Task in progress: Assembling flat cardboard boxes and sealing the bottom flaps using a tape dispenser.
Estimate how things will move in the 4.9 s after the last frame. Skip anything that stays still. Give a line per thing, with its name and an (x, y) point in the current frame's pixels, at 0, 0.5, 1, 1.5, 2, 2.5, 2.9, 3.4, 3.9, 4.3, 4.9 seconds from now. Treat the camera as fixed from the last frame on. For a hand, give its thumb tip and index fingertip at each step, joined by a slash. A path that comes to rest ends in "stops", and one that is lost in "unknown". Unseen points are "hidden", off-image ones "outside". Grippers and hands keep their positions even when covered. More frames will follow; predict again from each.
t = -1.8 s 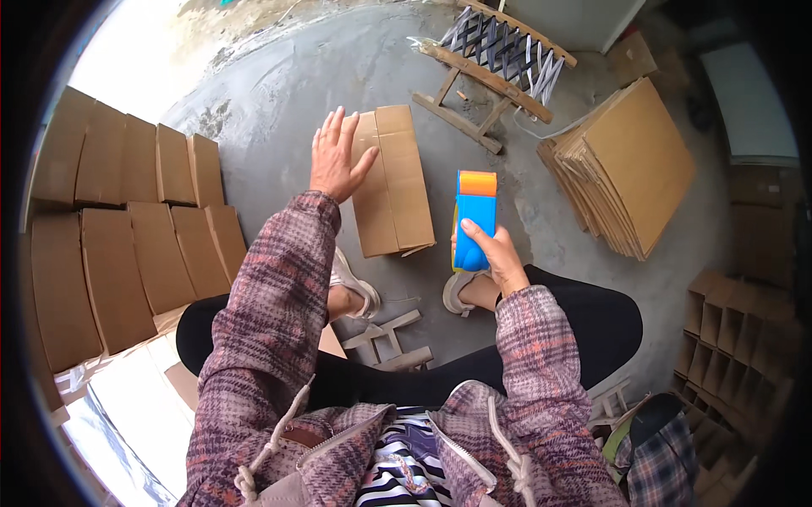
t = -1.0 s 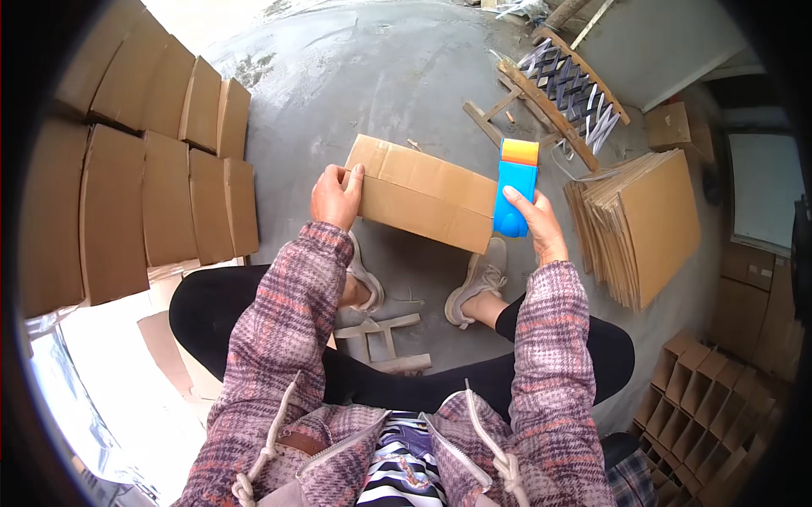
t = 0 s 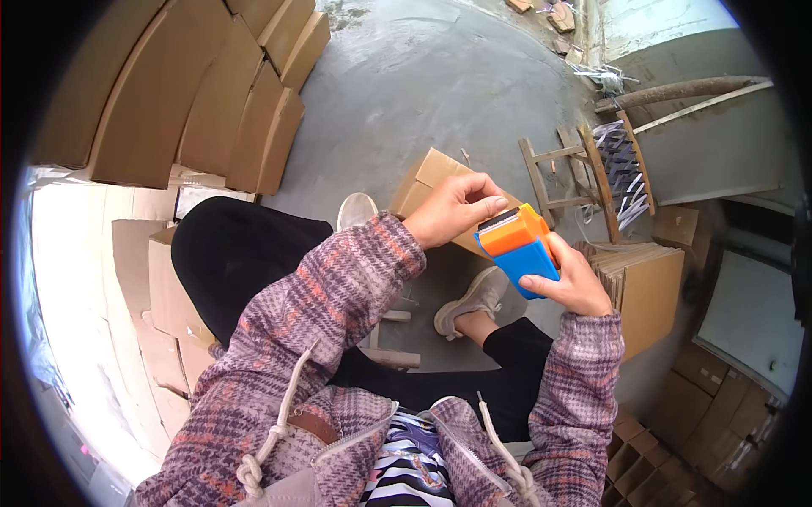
blue and orange tape dispenser: (520, 250) (506, 219) (486, 208) (475, 202) (478, 204) (479, 201) (479, 201) (480, 203) (527, 237) (521, 235) (557, 263)
brown cardboard box: (438, 190) (438, 190) (438, 190) (438, 190) (446, 210) (439, 211) (445, 214) (450, 215) (466, 210) (469, 212) (489, 218)
left hand: (506, 206)/(505, 206) (410, 143)/(407, 152) (394, 157)/(392, 164) (392, 160)/(391, 169) (415, 178)/(413, 183) (418, 174)/(417, 166) (433, 167)/(425, 172) (435, 170)/(418, 167) (440, 172)/(415, 149) (488, 203)/(490, 168) (485, 205)/(486, 166)
right hand: (523, 281)/(532, 242) (507, 236)/(521, 219) (485, 213)/(505, 209) (471, 202)/(496, 205) (464, 198)/(500, 207) (463, 195)/(499, 199) (459, 193)/(495, 198) (463, 198)/(496, 202) (515, 233)/(545, 231) (507, 234)/(535, 229) (554, 260)/(570, 262)

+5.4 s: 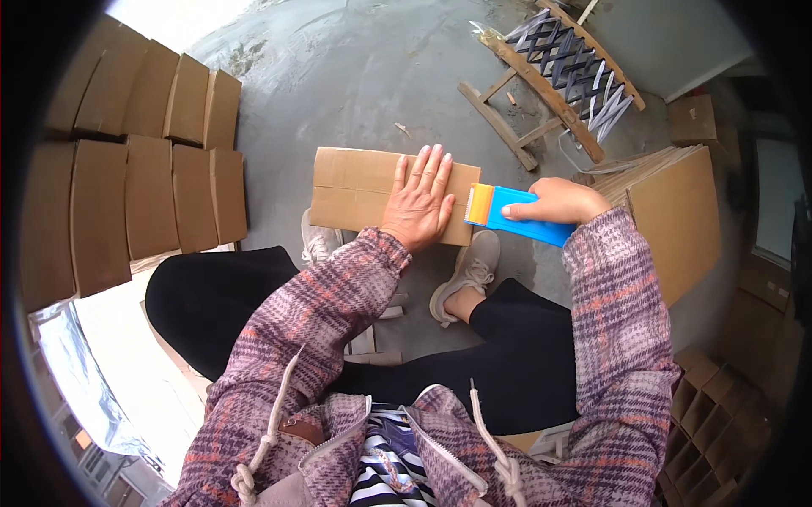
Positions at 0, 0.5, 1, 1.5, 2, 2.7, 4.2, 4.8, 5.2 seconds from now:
blue and orange tape dispenser: (518, 213) (527, 226) (487, 227) (583, 76) (575, 80) stops
brown cardboard box: (395, 195) (450, 185) (433, 196) (391, 197) (376, 201) (380, 192) (154, 399) (154, 439) (160, 405)
left hand: (452, 198)/(445, 157) (442, 200)/(440, 159) (449, 201)/(441, 158) (451, 199)/(444, 157) (389, 183)/(365, 148) (331, 164)/(347, 167) outside/(172, 494) (237, 419)/(230, 410) (233, 402)/(239, 383)
right hand: (507, 216)/(539, 209) (521, 228)/(541, 225) (475, 213)/(490, 207) (567, 75)/(602, 88) (383, 173)/(388, 142) (493, 165)/(478, 159) outside/(174, 422) (160, 354)/(153, 335) (202, 324)/(196, 294)

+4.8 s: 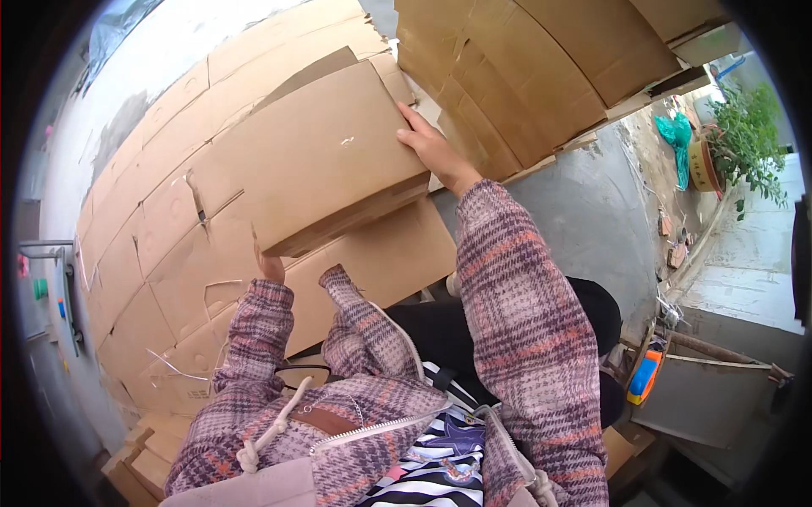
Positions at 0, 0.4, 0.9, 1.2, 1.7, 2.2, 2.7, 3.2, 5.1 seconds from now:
tall stack of open cardboard boxes: (533, 70) (533, 70) (533, 70) (533, 70) (533, 70) (533, 70) (533, 70) (595, 28) (120, 236)
left hand: (262, 232)/(261, 213) (272, 213)/(290, 209) (322, 236)/(314, 214) (315, 236)/(305, 220) (424, 254)/(418, 244) (445, 114)/(428, 100) (497, 55)/(460, 18) unknown
right hand: (402, 135)/(401, 110) (400, 170)/(417, 150) (400, 159)/(408, 167) (399, 152)/(410, 158) (529, 211)/(539, 223) (583, 164)/(567, 173) (621, 145)/(601, 142) (604, 122)/(584, 116) (225, 269)/(226, 256)

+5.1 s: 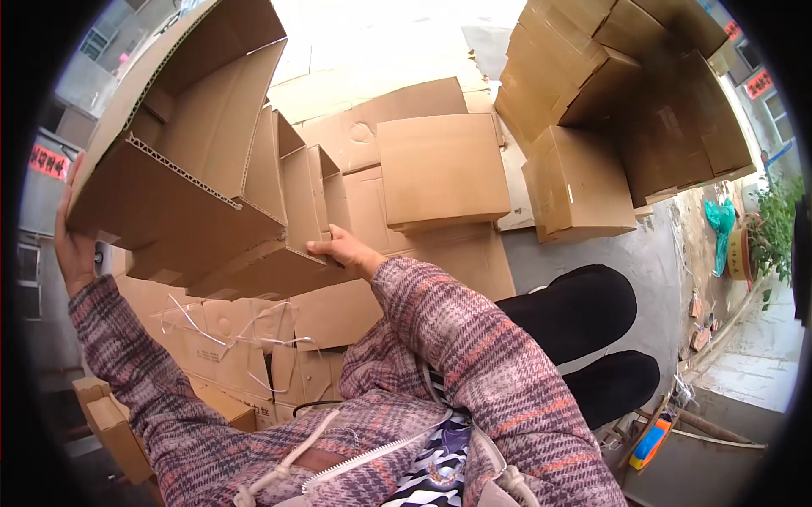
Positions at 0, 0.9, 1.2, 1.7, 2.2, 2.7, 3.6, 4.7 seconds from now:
tall stack of open cardboard boxes: (203, 171) (306, 140) (262, 111) stops
short stack of cardboard boxes: (577, 184) (577, 184) (577, 184) (577, 184) (572, 190) (568, 163) (427, 116) (422, 152)
left hand: (63, 189)/(77, 158) (211, 172)/(212, 144) (320, 180)/(296, 115) (551, 178)/(532, 188) (537, 174)/(535, 187) (502, 143)/(509, 154) (388, 181)/(375, 99) (397, 216)/(365, 125)
right hand: (303, 244)/(304, 233) (529, 255)/(519, 220) (671, 234)/(661, 227) (633, 227)/(618, 228) (593, 244)/(588, 233) (631, 244)/(615, 232) (493, 152)/(478, 147) (499, 60)/(496, 66)

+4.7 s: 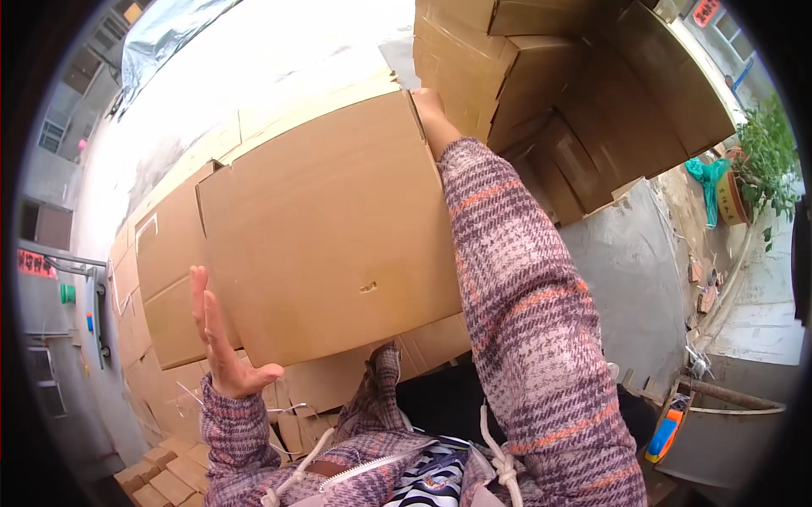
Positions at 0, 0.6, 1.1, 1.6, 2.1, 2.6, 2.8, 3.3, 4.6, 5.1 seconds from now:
short stack of cardboard boxes: (332, 228) (328, 222) (306, 220) (320, 218) (329, 205) stops
left hand: (277, 354)/(225, 279) (273, 338)/(229, 259) (264, 327)/(221, 252) (276, 331)/(226, 256) (525, 241)/(501, 226) (475, 161)/(456, 164) (464, 150)/(448, 153) (457, 143)/(442, 148) (676, 223)/(683, 198) unknown
right hand: (391, 94)/(393, 98) (425, 211)/(413, 212) (415, 210)/(402, 223) (454, 182)/(460, 189) (591, 253)/(581, 256) (643, 376)/(630, 375) (647, 375)/(634, 373) unknown

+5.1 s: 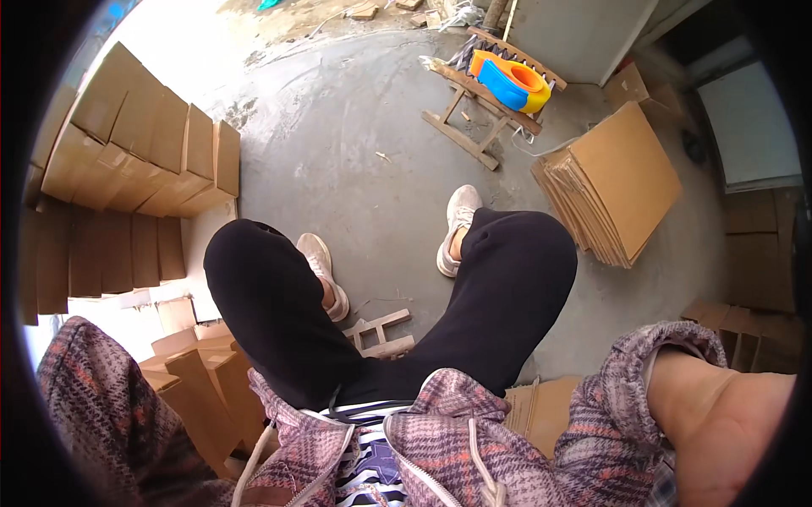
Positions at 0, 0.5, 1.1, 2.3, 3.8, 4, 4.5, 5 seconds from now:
pile of flattened cardboard boxes: (609, 184) (609, 184) (617, 181) (608, 219) (604, 204) stops
flattened cardboard box: hidden hidden hidden hidden (298, 133) (294, 184) (307, 196) (309, 200)

